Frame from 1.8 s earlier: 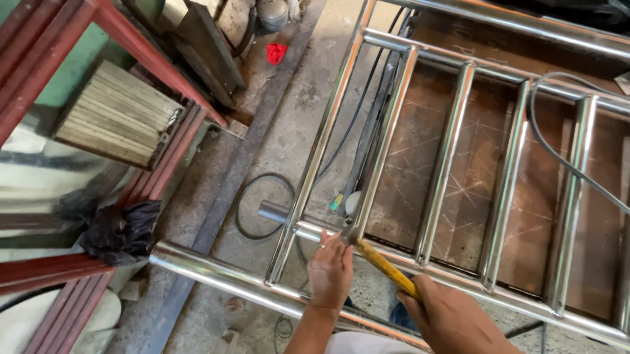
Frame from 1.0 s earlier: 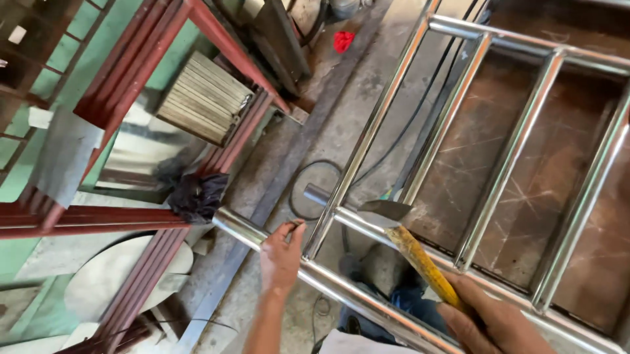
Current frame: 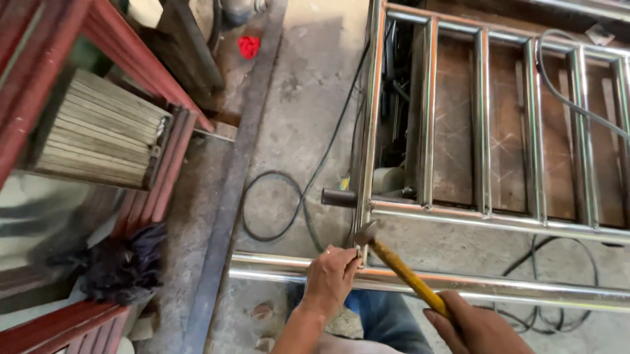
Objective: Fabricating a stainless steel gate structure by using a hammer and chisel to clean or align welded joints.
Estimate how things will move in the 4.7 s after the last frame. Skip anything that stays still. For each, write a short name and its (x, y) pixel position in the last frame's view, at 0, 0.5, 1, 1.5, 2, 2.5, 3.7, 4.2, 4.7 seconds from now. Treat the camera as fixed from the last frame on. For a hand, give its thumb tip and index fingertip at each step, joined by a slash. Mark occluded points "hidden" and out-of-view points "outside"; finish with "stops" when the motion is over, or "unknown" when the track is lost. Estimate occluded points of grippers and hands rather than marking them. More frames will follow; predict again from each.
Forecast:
yellow-handled steel hammer: (399, 267) (421, 259) (456, 256) (439, 246) (427, 256) (427, 254) (431, 244) (433, 247) (415, 252)
small thin metal chisel: (356, 253) (346, 247) (389, 208) (399, 207) (398, 210) (397, 209) (389, 219) (393, 221) (390, 228)
left hand: (358, 262)/(358, 262) (357, 248)/(357, 242) (391, 213)/(392, 208) (399, 213)/(400, 210) (397, 216)/(398, 214) (400, 214)/(403, 211) (391, 229)/(390, 225) stops
right hand: (432, 324)/(437, 308) (453, 318)/(450, 306) (467, 307)/(464, 295) (451, 290)/(453, 290) (443, 302)/(448, 303) (443, 298)/(448, 299) (450, 289)/(460, 296) (450, 288)/(456, 298) (439, 295)/(452, 304)

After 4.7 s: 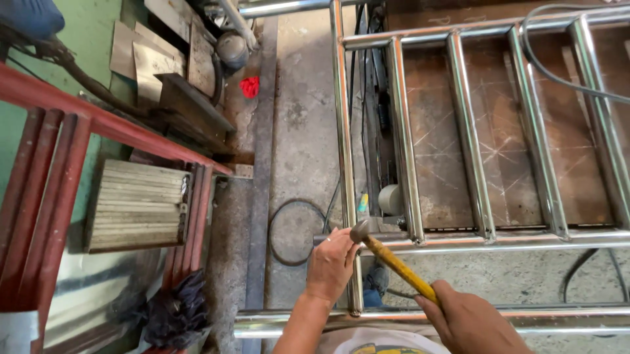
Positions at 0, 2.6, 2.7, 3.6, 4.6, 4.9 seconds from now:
yellow-handled steel hammer: (393, 262) hidden (346, 161) (347, 87) (346, 94) (343, 94)
small thin metal chisel: (354, 243) (353, 31) (349, 34) (356, 45) (357, 48) (356, 56)
left hand: (355, 243)/(356, 237) (354, 34)/(357, 37) (348, 38)/(352, 39) (353, 46)/(357, 45) (354, 49)/(358, 47) (355, 55)/(358, 56)

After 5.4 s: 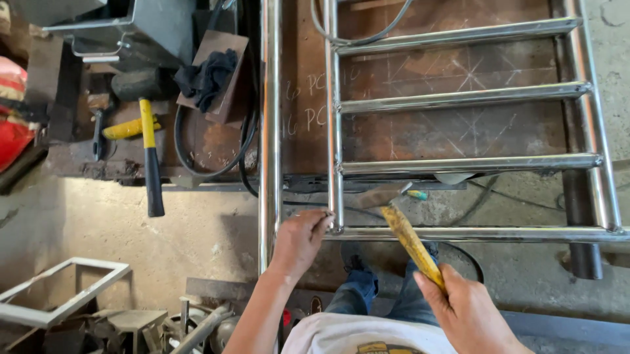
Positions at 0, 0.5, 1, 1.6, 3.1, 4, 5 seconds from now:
yellow-handled steel hammer: (411, 244) (387, 258) (362, 248) (322, 249) (403, 197) (402, 174) (415, 165)
small thin metal chisel: (327, 218) (331, 230) (261, 241) (273, 230) (341, 181) (335, 177) (342, 141)
left hand: (326, 222)/(328, 216) (331, 233)/(333, 228) (271, 235)/(272, 228) (280, 237)/(280, 235) (347, 183)/(345, 174) (339, 179)/(338, 170) (350, 141)/(347, 133)
right hand: (421, 285)/(441, 296) (405, 298)/(419, 293) (380, 284)/(398, 286) (344, 275)/(366, 273) (420, 224)/(428, 227) (420, 203)/(436, 210) (436, 194)/(454, 201)

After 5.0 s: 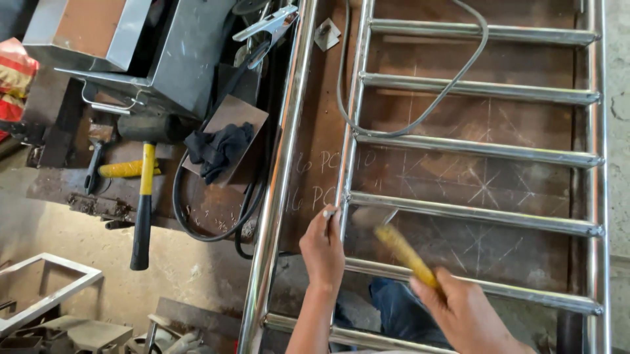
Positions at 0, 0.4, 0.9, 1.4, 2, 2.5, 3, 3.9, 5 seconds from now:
yellow-handled steel hammer: (402, 250) (410, 229) (384, 229) (389, 225) (382, 230) (386, 227) (383, 223) (384, 231) (443, 206)
small thin metal chisel: (329, 214) (336, 207) (343, 214) (343, 209) (344, 215) (344, 211) (342, 209) (347, 214) (378, 165)
left hand: (336, 217)/(335, 206) (343, 208)/(343, 200) (344, 214)/(347, 210) (346, 212)/(343, 203) (342, 217)/(341, 213) (344, 211)/(345, 202) (343, 210)/(343, 206) (348, 217)/(349, 211) (380, 170)/(382, 164)
right hand: (416, 291)/(433, 301) (421, 267)/(437, 282) (400, 255)/(429, 267) (406, 257)/(431, 272) (398, 256)/(428, 272) (404, 256)/(430, 271) (401, 252)/(426, 266) (405, 262)/(429, 271) (461, 244)/(473, 257)

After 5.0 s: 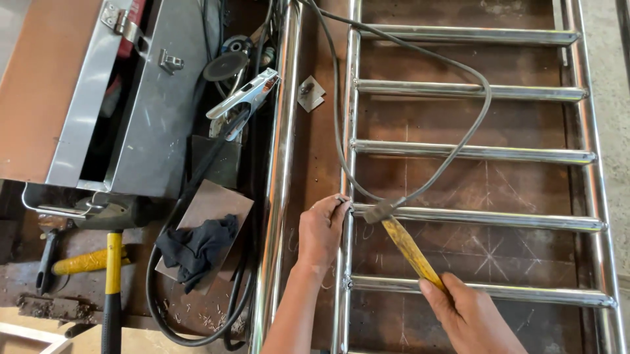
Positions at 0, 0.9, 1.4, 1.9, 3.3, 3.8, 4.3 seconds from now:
yellow-handled steel hammer: (409, 249) hidden hidden (388, 209) hidden hidden (477, 207)
small thin metal chisel: (343, 202) hidden hidden hidden hidden hidden (425, 215)
left hand: (345, 207)/(347, 200) (339, 199)/(339, 189) (339, 189)/(340, 184) (342, 196)/(343, 189) (339, 193)/(335, 183) (245, 230)/(248, 235) (202, 230)/(186, 206)

